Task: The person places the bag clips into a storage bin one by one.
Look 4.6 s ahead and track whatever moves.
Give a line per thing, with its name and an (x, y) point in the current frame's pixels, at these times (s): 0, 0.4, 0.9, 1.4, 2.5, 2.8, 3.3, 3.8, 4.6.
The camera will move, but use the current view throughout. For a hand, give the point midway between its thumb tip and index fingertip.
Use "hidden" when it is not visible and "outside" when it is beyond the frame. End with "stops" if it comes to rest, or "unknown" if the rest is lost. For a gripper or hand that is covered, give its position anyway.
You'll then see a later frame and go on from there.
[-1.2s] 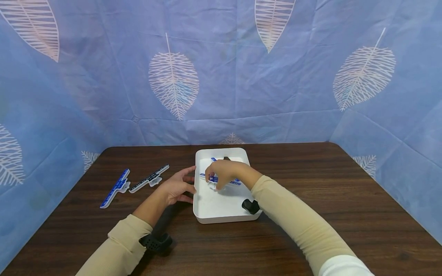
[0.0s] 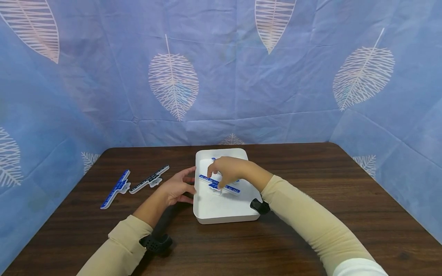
left hand: (201, 180) (202, 180) (201, 180) (203, 181) (191, 183) (186, 183) (177, 183) (166, 185) (158, 180)
right hand: (218, 184) (224, 180) (232, 178) (249, 172) (261, 172) (259, 173) (258, 177) stops

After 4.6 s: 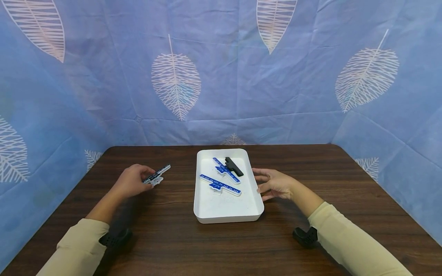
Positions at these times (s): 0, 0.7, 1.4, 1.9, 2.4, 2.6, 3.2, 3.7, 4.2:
long black and white bag clip: (153, 178) (153, 178) (153, 180) (159, 180) (165, 180) (168, 181) (179, 181) (193, 186) (207, 189)
left hand: (159, 179) (162, 177) (166, 179) (172, 179) (178, 180) (181, 181) (192, 184) (206, 190) (220, 194)

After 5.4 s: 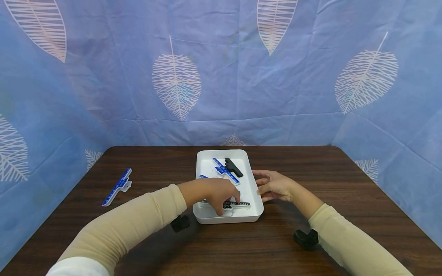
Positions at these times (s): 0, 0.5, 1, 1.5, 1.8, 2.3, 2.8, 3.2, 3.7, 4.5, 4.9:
left hand: (237, 211) (236, 206) (233, 203) (226, 201) (222, 201) (210, 199) (197, 193) (183, 190) (166, 184) (147, 179) (141, 180)

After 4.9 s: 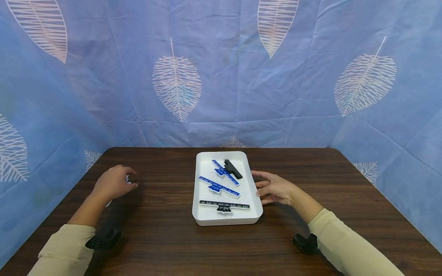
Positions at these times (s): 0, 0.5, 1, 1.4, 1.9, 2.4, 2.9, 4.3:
long blue and white bag clip: (118, 188) (119, 187) (119, 187) (124, 187) (132, 185) (140, 181) (148, 181) (171, 177)
left hand: (140, 181) (132, 182) (131, 185) (134, 189) (142, 187) (152, 183) (161, 182) (183, 180)

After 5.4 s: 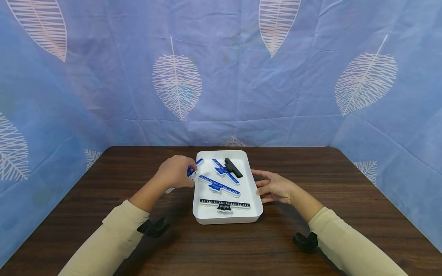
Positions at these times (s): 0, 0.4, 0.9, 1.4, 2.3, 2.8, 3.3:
long blue and white bag clip: (186, 175) (193, 172) (200, 169) (205, 169) stops
left hand: (200, 178) (207, 176) (214, 173) (220, 173) (221, 175) (225, 173) (222, 168)

